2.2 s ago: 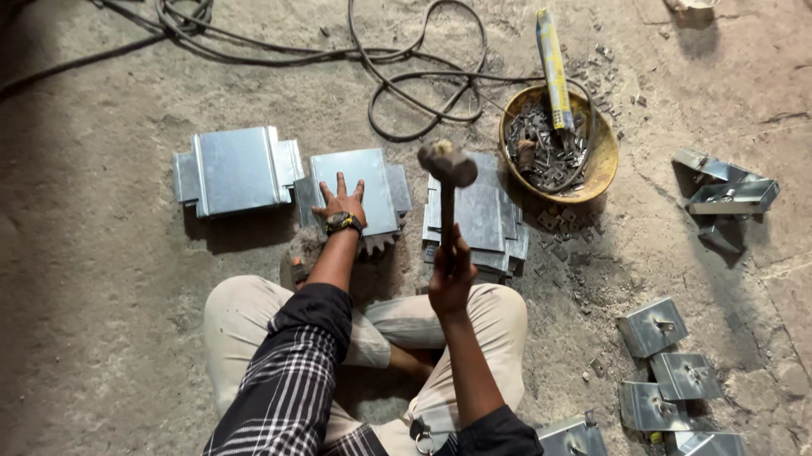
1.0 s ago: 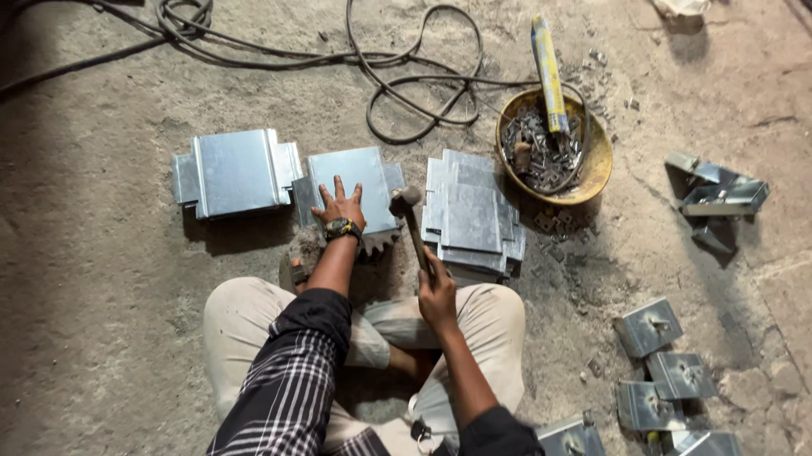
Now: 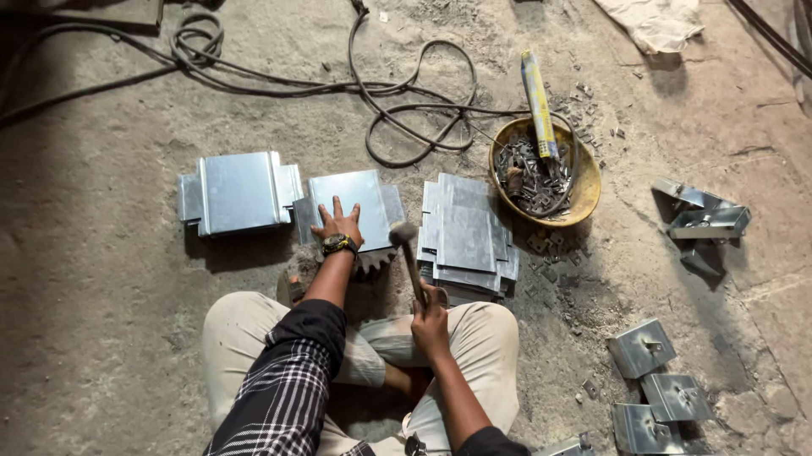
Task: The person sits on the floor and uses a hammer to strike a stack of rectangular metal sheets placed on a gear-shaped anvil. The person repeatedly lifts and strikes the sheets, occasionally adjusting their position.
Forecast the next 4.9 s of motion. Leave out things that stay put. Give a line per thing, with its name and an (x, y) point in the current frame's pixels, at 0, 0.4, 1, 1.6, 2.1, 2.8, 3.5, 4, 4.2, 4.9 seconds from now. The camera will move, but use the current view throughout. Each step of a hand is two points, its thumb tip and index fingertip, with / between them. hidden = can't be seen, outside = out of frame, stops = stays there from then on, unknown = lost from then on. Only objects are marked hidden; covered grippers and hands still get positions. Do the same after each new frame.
hammer with wooden handle: (409, 256) (424, 231) (424, 223) (396, 245) (402, 221) (401, 232) (397, 233) (440, 237) (445, 229) (419, 229)
notched metal sheet: (348, 213) (349, 227) (352, 250) (350, 252) (351, 254) (350, 252) (349, 249) (329, 227) (342, 222) (358, 245)
left hand: (364, 243)/(357, 203) (359, 262)/(357, 223) (368, 277)/(361, 216) (367, 279)/(362, 219) (367, 281)/(359, 219) (365, 279)/(361, 218) (368, 275)/(357, 215) (349, 221)/(307, 216) (358, 239)/(339, 238) (380, 248)/(358, 227)
right hand: (415, 300)/(421, 282) (432, 282)/(437, 261) (427, 272)/(437, 247) (415, 282)/(408, 259) (416, 259)/(417, 236) (414, 269)/(411, 249) (408, 272)/(410, 251) (442, 276)/(447, 257) (447, 274)/(452, 254) (425, 273)/(431, 253)

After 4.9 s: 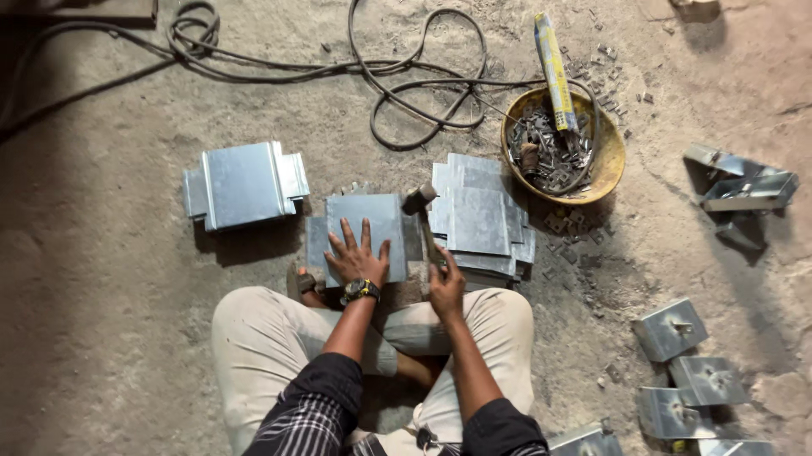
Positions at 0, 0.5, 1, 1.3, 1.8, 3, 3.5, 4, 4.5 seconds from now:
hammer with wooden handle: (425, 223) (413, 238) (407, 214) (436, 183) (437, 192) (444, 217) (429, 225) (401, 232) (412, 223)
notched metal sheet: (364, 239) (363, 247) (358, 250) (361, 249) (362, 240) (361, 239) (360, 226) stops
left hand: (386, 242)/(365, 221) (374, 235)/(357, 206) (371, 235)/(352, 208) (371, 235)/(352, 207) (372, 230)/(354, 200) (371, 224)/(357, 200) (369, 215)/(356, 188) (367, 211)/(351, 187) (367, 207)/(350, 184)
right hand: (432, 268)/(438, 247) (416, 274)/(417, 278) (413, 247)/(412, 250) (430, 232)/(429, 241) (431, 238)/(431, 247) (458, 231)/(442, 223) (425, 240)/(425, 240) (406, 253)/(408, 254) (412, 241)/(412, 253)

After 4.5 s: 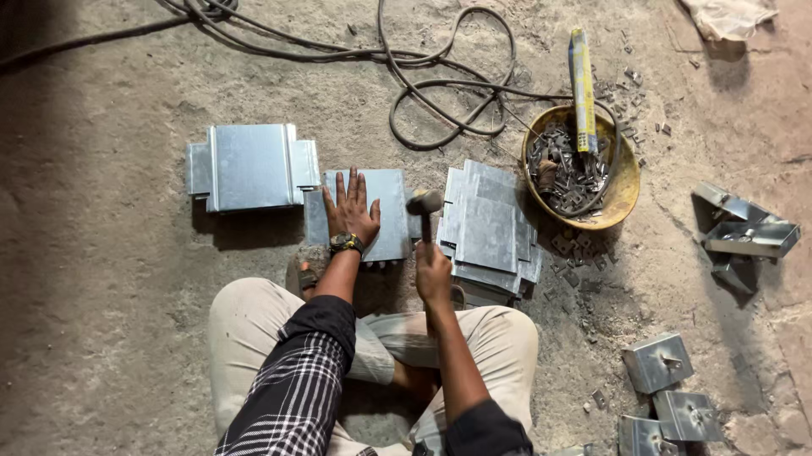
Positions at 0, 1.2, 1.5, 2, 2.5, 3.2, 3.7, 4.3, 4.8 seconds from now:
hammer with wooden handle: (425, 224) (421, 237) (436, 253) (416, 241) (436, 238) (427, 255) (417, 257) (463, 235) (446, 227)
notched metal sheet: (365, 215) (366, 208) (365, 205) (364, 202) (365, 197) (366, 205) (370, 256) stops
left hand: (377, 200)/(362, 173) (379, 205)/(360, 179) (379, 202)/(360, 177) (379, 199)/(359, 175) (380, 197)/(358, 172) (382, 204)/(374, 178) (391, 262)/(378, 232) (385, 272)/(378, 217) (388, 275)/(380, 219)
right hand: (423, 243)/(421, 255) (424, 257)/(418, 274) (429, 269)/(429, 271) (418, 268)/(424, 272) (432, 264)/(433, 263) (430, 270)/(426, 288) (421, 277)/(421, 280) (445, 259)/(440, 270) (432, 247)/(431, 254)

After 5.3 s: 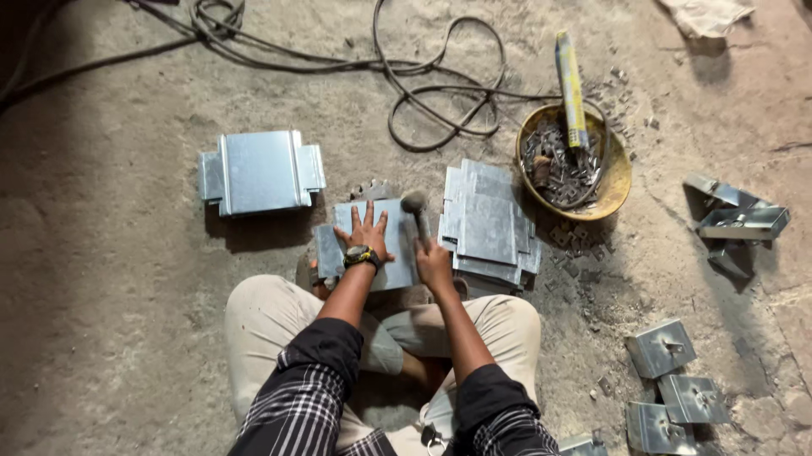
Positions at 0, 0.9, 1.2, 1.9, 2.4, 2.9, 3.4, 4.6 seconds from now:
hammer with wooden handle: (420, 222) (427, 202) (447, 216) (440, 227) (436, 227) (420, 218) (423, 213) (431, 205)
notched metal sheet: (374, 244) (377, 235) (373, 237) (377, 237) (376, 238) (369, 222) (374, 229) (374, 219)
left hand: (396, 260)/(386, 210) (393, 253)/(385, 215) (406, 252)/(410, 218) (385, 256)/(403, 216) (383, 274)/(381, 213) (388, 253)/(373, 197) (385, 258)/(379, 204) (388, 250)/(376, 195)
right hand: (418, 236)/(421, 238) (431, 221)/(429, 227) (452, 237)/(447, 254) (447, 245)/(441, 264) (442, 244)/(437, 263) (425, 236)/(426, 249) (424, 223)/(422, 240) (430, 220)/(428, 231)

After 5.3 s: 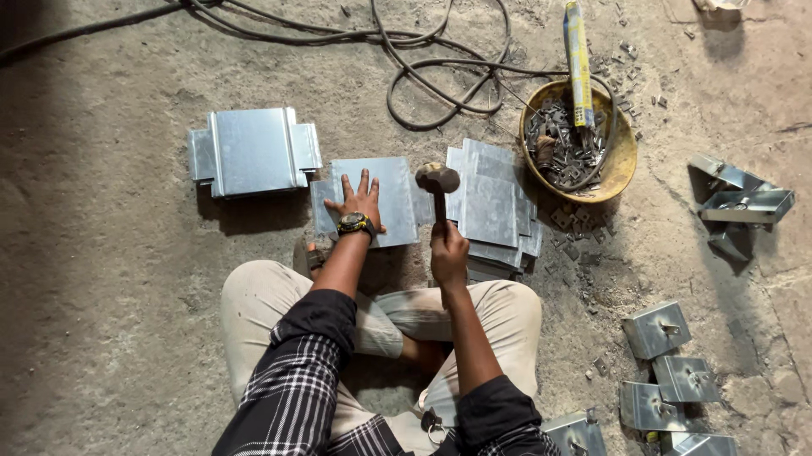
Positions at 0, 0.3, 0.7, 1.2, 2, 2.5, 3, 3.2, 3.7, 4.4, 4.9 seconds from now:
hammer with wooden handle: (439, 200) (427, 205) (434, 218) (429, 218) (442, 231) (450, 206) (430, 203) (424, 219) (420, 283) (405, 272) (409, 290)
notched metal sheet: (373, 203) (369, 202) (374, 199) (365, 191) (369, 188) (374, 220) (374, 219) (374, 222) (373, 224) (501, 212) (501, 212)
left hand: (387, 236)/(377, 181) (386, 233)/(375, 178) (388, 228)/(376, 174) (385, 218)/(368, 167) (386, 217)/(370, 165) (383, 251)/(380, 195) (382, 251)/(379, 197) (384, 254)/(379, 200) (333, 224)/(315, 222) (459, 276)/(454, 276) (277, 194)/(283, 208)
right hand: (434, 226)/(431, 241) (431, 226)/(429, 244) (435, 237)/(429, 251) (431, 236)/(428, 247) (437, 251)/(434, 264) (443, 241)/(440, 249) (427, 231)/(426, 239) (426, 247)/(423, 249) (415, 286)/(418, 306) (401, 297)/(414, 294) (401, 306)/(416, 317)

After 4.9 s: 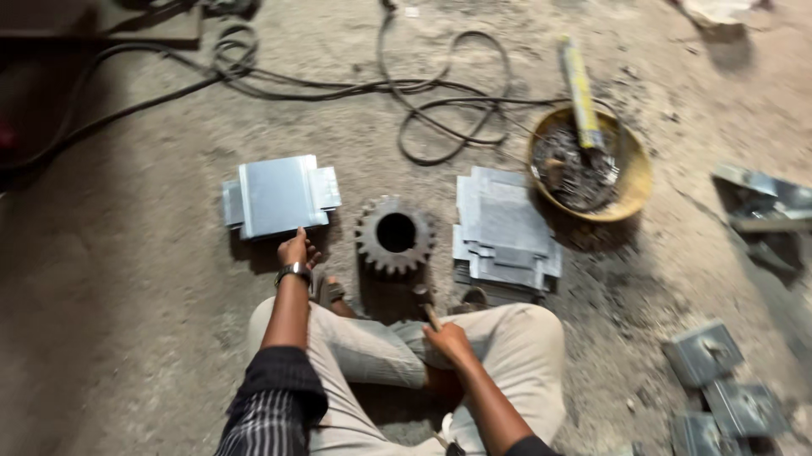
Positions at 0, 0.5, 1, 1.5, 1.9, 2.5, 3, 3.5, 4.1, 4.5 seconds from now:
hammer with wooden handle: (429, 310) (436, 308) (432, 309) (432, 303) (431, 299) (436, 301) (482, 262) (495, 245) (439, 231) (681, 207)
notched metal sheet with ridges: (280, 195) (277, 190) (288, 206) (285, 204) (276, 201) (392, 246) (387, 252) (395, 263) stops
left hand: (300, 224)/(306, 237) (297, 213)/(295, 230) (294, 231)/(300, 238) (294, 236)/(295, 243) (288, 216)/(268, 211) (398, 286)/(392, 277) (358, 256)/(327, 246) (370, 261)/(335, 249) stops
right hand: (421, 326)/(438, 338) (428, 321)/(450, 334) (427, 321)/(445, 337) (429, 315)/(444, 334) (427, 310)/(441, 330) (429, 305)/(437, 327) (470, 290)/(467, 291) (482, 277)/(471, 291) (453, 252)/(447, 274) (560, 228)/(537, 221)

